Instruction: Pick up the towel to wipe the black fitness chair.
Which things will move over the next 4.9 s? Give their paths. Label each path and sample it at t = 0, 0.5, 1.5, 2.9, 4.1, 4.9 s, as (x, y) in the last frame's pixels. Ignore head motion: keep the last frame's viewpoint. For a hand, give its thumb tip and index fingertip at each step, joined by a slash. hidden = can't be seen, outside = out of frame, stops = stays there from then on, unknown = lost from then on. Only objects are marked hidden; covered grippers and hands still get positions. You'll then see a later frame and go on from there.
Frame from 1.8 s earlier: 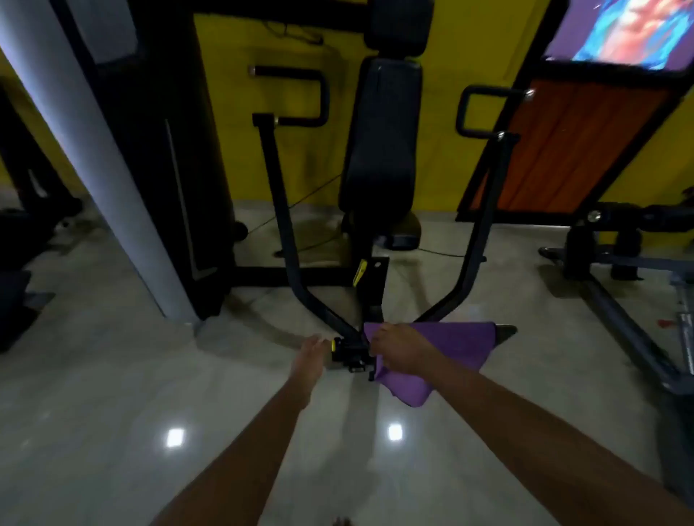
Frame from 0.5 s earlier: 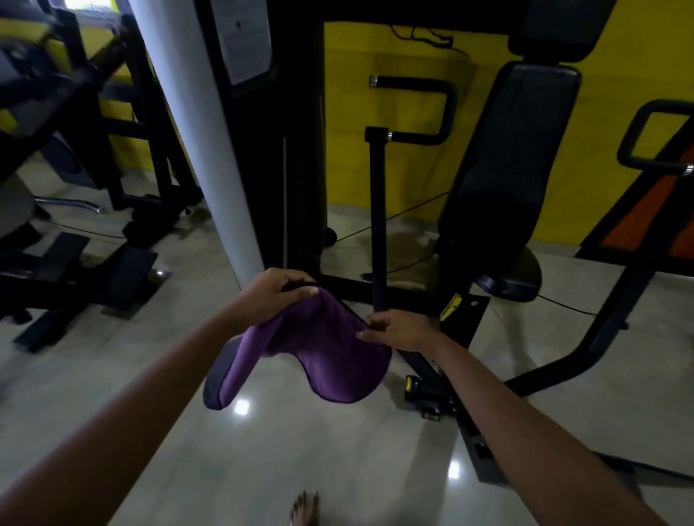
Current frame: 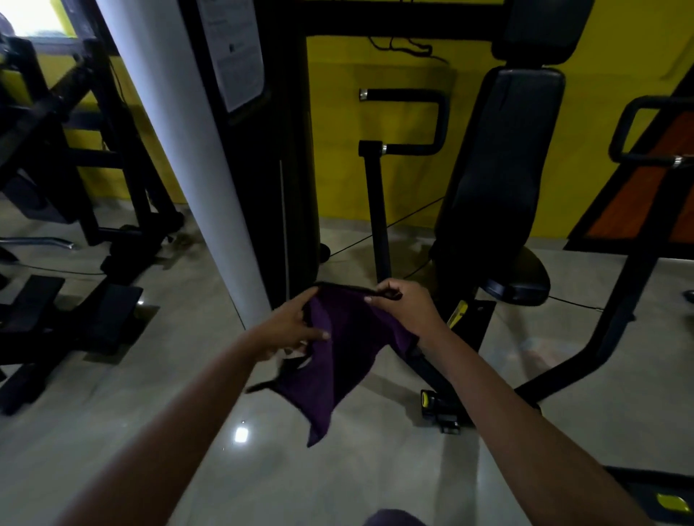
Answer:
purple and dark gray towel: (336, 347) (334, 318) (355, 317) (462, 210) (539, 65) (525, 80)
left hand: (326, 335)/(322, 286) (322, 277)/(322, 272) (282, 277)/(326, 294) (461, 200)/(463, 199) (496, 71)/(489, 73) (506, 70)/(497, 71)
right hand: (364, 299)/(370, 296) (341, 304)/(333, 297) (391, 290)/(380, 300) (485, 186)/(464, 203) (523, 70)/(542, 58) (508, 80)/(517, 66)

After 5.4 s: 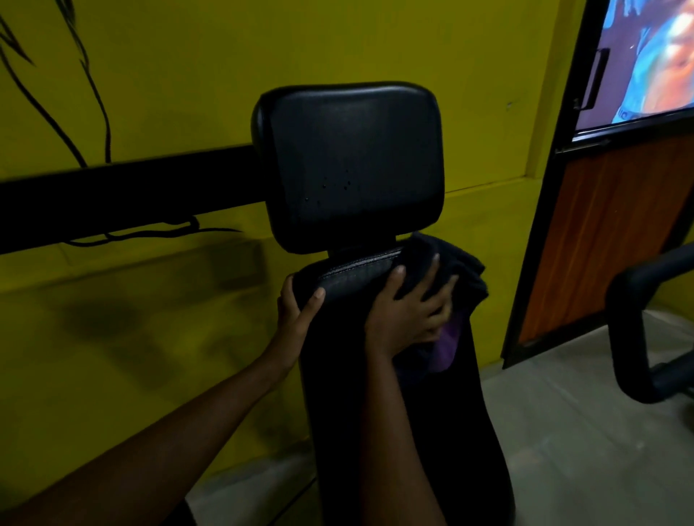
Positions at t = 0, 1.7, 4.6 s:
purple and dark gray towel: (434, 298) (414, 436) outside
left hand: (323, 288)/(292, 272) (353, 412)/(317, 388) (358, 489)/(326, 458)
right hand: (397, 268)/(429, 257) (388, 427)/(416, 417) outside

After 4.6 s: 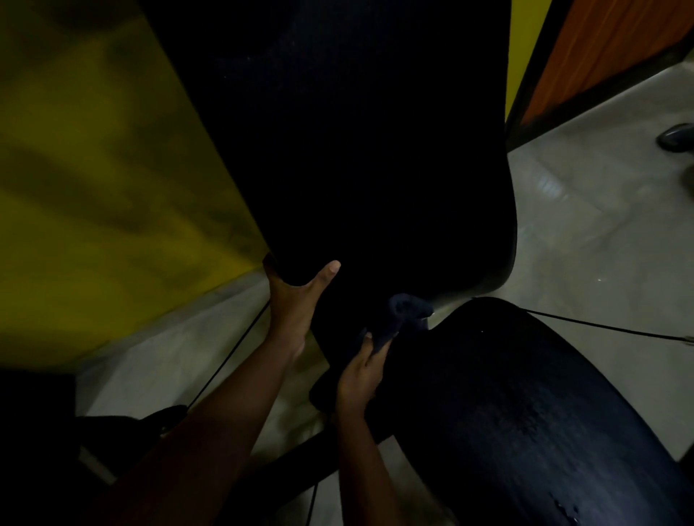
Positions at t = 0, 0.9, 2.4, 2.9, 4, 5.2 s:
purple and dark gray towel: (388, 336) (405, 275) outside outside (510, 104) (509, 261)
left hand: (332, 264)/(288, 241) (292, 222)/(240, 210) outside outside (418, 139)/(458, 63) (461, 232)/(495, 184)
right hand: (372, 330)/(398, 327) (395, 292)/(410, 250) outside outside (511, 74)/(504, 76) (519, 240)/(504, 251)

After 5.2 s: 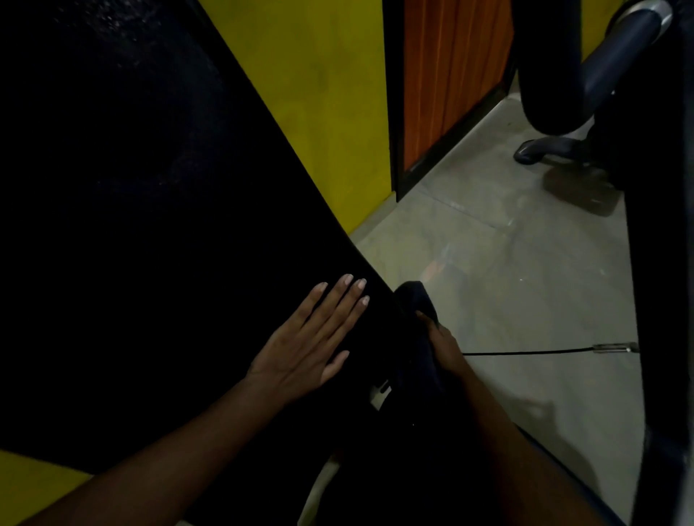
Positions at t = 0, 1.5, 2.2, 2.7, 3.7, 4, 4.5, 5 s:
purple and dark gray towel: (415, 336) outside outside outside outside (161, 509) outside outside

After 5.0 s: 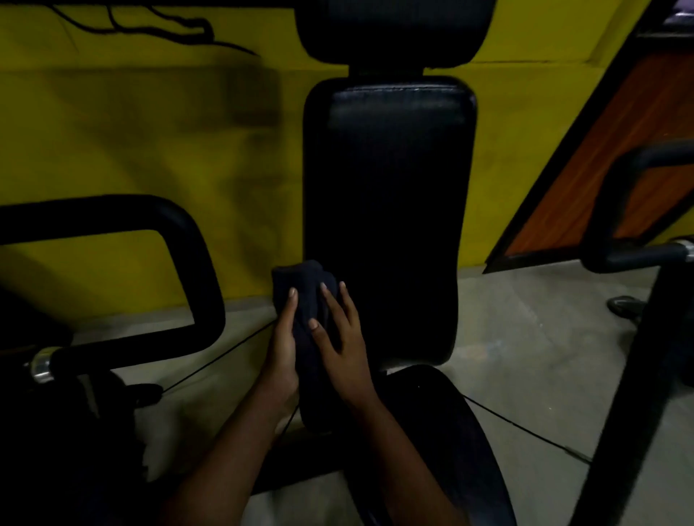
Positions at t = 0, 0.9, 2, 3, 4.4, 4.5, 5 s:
purple and dark gray towel: (309, 331) (397, 73) outside outside outside outside (340, 51)
left hand: (304, 294)/(338, 293) outside outside outside outside outside outside
right hand: (311, 317)/(322, 283) (389, 60)/(429, 25) outside outside outside outside (312, 69)/(299, 16)

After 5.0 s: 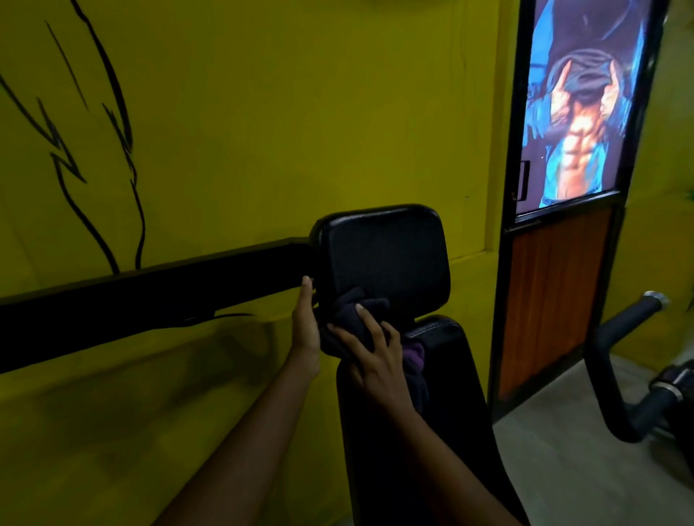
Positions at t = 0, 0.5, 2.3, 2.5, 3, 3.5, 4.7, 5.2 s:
purple and dark gray towel: (369, 338) (383, 267) outside outside outside outside outside (416, 402)
left hand: (311, 272)/(329, 276) (328, 278)/(318, 272) outside outside outside outside (419, 509)/(400, 495) (355, 370)/(335, 373)
right hand: (347, 354)/(332, 324) (370, 254)/(372, 223) outside outside outside outside outside (399, 400)/(404, 371)

